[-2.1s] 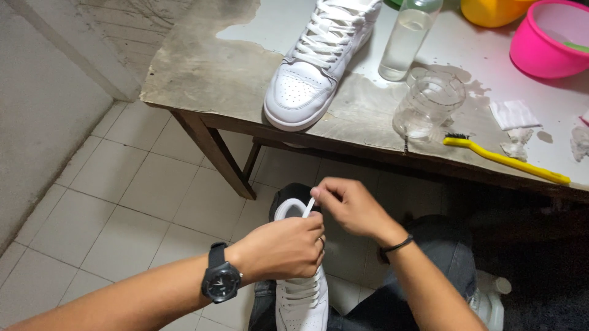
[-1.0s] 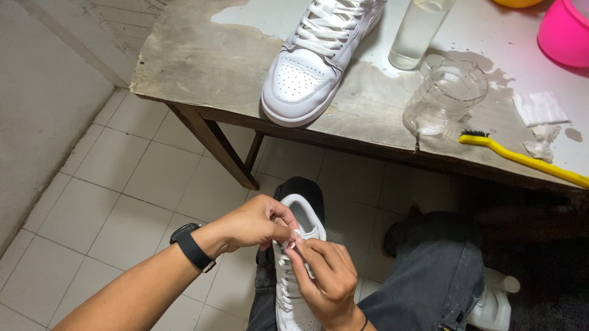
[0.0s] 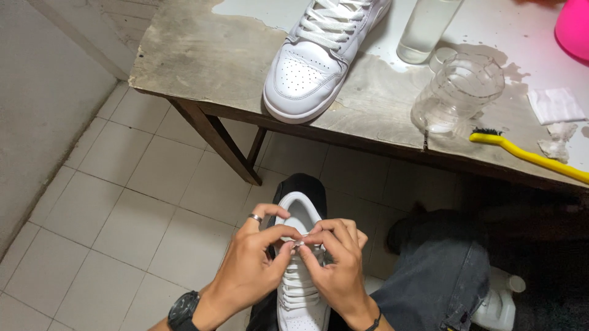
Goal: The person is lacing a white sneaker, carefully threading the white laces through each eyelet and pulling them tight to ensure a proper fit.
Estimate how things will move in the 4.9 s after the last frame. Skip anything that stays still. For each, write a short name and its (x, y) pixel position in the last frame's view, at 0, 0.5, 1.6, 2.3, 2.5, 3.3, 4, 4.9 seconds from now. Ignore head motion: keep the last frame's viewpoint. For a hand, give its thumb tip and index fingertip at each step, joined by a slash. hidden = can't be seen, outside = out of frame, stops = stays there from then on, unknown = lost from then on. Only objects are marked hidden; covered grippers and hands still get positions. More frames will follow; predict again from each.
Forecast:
white shoelace: (298, 257) (303, 252) (299, 263) (297, 264) (301, 269) (298, 264) (300, 260) (301, 253)
left hand: (292, 243)/(299, 239) (305, 260)/(314, 250) (300, 256)/(304, 242) (292, 249)/(310, 242) (293, 255)/(314, 244) (290, 247)/(298, 240) (299, 243)/(307, 242) (291, 226)/(298, 227)
right hand: (300, 243)/(304, 243) (312, 251)/(304, 247) (305, 245)/(298, 245) (298, 247)/(298, 248) (300, 247)/(307, 253) (300, 244)/(301, 244) (304, 244)/(306, 243) (311, 239)/(314, 236)

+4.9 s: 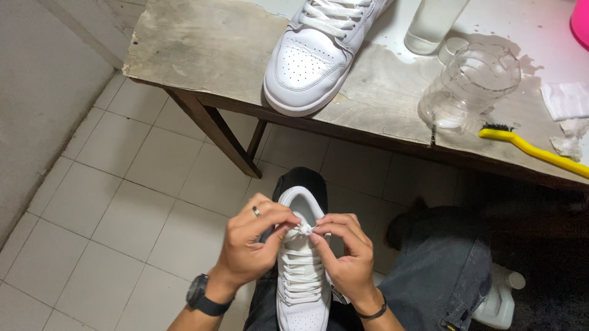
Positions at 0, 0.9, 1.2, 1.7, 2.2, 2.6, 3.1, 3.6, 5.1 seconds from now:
white sneaker: (302, 264) (303, 266) (300, 264) (294, 268) (295, 270) (299, 269) (294, 270) (318, 252) (352, 255)
white shoelace: (301, 248) (303, 272) (299, 274) (287, 279) (288, 283) (291, 279) (290, 274) (291, 227) hidden
left hand: (292, 221)/(298, 223) (302, 245)/(301, 242) (300, 240)/(295, 236) (303, 284)/(277, 241) (306, 280)/(273, 263) (286, 248)/(272, 248) (304, 249)/(269, 244) (271, 191)/(277, 209) (279, 220)/(269, 249)
right hand: (312, 234)/(314, 231) (303, 252)/(317, 237) (292, 254)/(306, 232) (300, 280)/(290, 259) (307, 276)/(292, 257) (311, 277)/(291, 241) (308, 283)/(327, 228) (326, 315)/(372, 259) (439, 236)/(434, 216)

